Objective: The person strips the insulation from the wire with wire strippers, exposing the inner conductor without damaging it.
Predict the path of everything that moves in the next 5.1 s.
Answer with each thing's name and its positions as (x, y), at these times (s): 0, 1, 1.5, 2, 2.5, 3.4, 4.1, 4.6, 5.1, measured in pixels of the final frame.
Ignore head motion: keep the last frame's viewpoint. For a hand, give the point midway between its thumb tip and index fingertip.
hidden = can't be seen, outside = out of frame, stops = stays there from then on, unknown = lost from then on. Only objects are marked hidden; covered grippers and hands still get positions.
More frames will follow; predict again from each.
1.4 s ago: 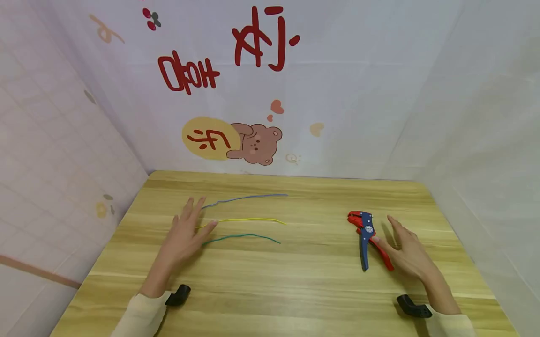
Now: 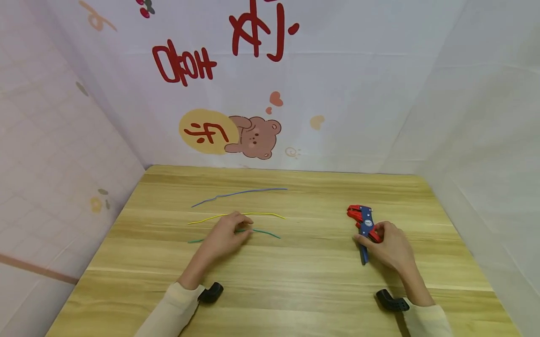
red and blue wire stripper: (368, 227) (366, 230) (364, 230) (364, 227) (360, 226) (351, 221) (340, 216) (332, 212) (329, 206)
green wire: (236, 231) (233, 237) (233, 233) (234, 233) (236, 229) (242, 221) (245, 210) (253, 206) (256, 196)
left hand: (252, 230) (256, 237) (254, 233) (256, 232) (262, 231) (270, 222) (273, 210) (281, 205) (281, 193)
right hand: (368, 235) (365, 246) (360, 242) (361, 246) (350, 237) (339, 230) (327, 226) (320, 223) (316, 218)

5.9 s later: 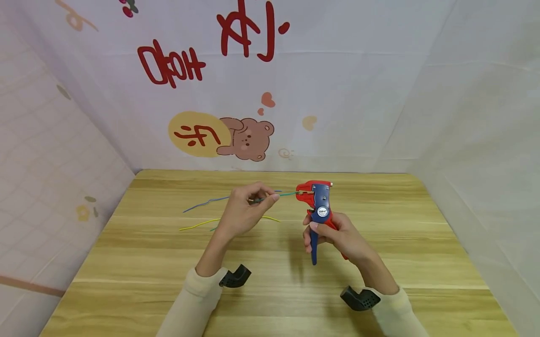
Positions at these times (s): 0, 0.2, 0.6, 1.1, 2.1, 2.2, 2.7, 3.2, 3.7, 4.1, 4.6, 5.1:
right hand: (309, 227) (309, 227) (309, 229) (307, 230) (308, 235) (308, 235) (308, 235) (308, 236) (308, 237) (309, 237) (305, 235) (301, 238)

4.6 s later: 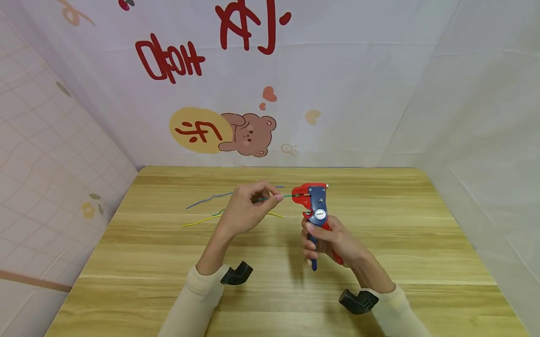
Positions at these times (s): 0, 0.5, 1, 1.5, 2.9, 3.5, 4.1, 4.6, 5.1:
left hand: (282, 199) (280, 200) (279, 199) (280, 200) (274, 201) (270, 202) stops

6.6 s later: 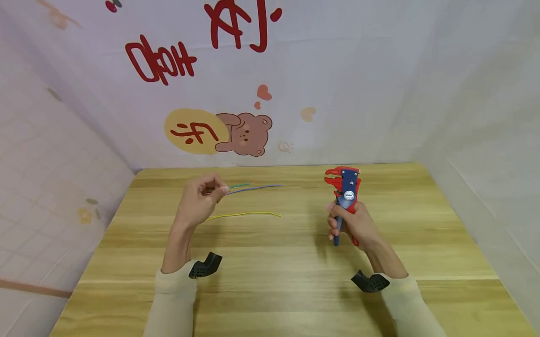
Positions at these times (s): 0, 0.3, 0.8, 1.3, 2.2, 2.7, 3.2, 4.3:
red and blue wire stripper: (348, 198) (345, 199) (348, 200) (350, 200) (343, 204) (344, 205) (344, 206) (337, 208)
green wire: (211, 192) (229, 197) (235, 207) (231, 225) (232, 230) stops
left hand: (230, 192) (240, 196) (249, 208) (254, 226) (255, 232) (255, 216) (261, 214) (259, 203)

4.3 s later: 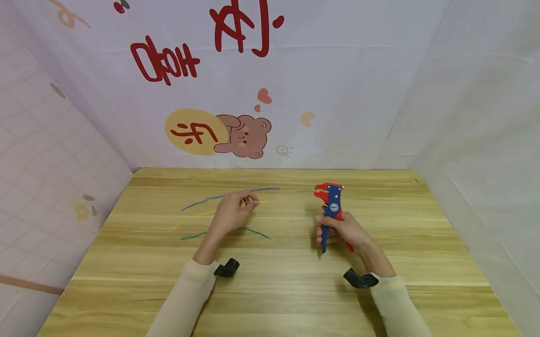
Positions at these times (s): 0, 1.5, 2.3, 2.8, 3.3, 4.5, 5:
red and blue wire stripper: (333, 210) (321, 212) (315, 218) (313, 220) (311, 220) (307, 222) (302, 223)
yellow wire: (228, 208) (240, 206) (244, 208) (245, 209) (247, 207) (246, 206) (242, 204)
left hand: (257, 203) (274, 204) (273, 206) (274, 207) (276, 207) (273, 207) (268, 205)
right hand: (319, 223) (306, 230) (300, 239) (298, 242) (298, 242) (296, 244) (287, 242)

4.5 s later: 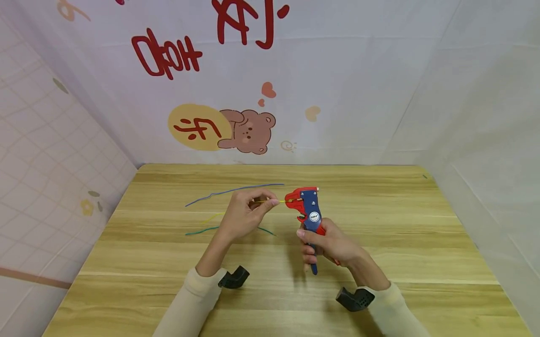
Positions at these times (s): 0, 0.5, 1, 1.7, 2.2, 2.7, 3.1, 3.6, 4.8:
left hand: (278, 204) (273, 202) (273, 203) (276, 204) (275, 206) (276, 206) (277, 206) (274, 207) (266, 209)

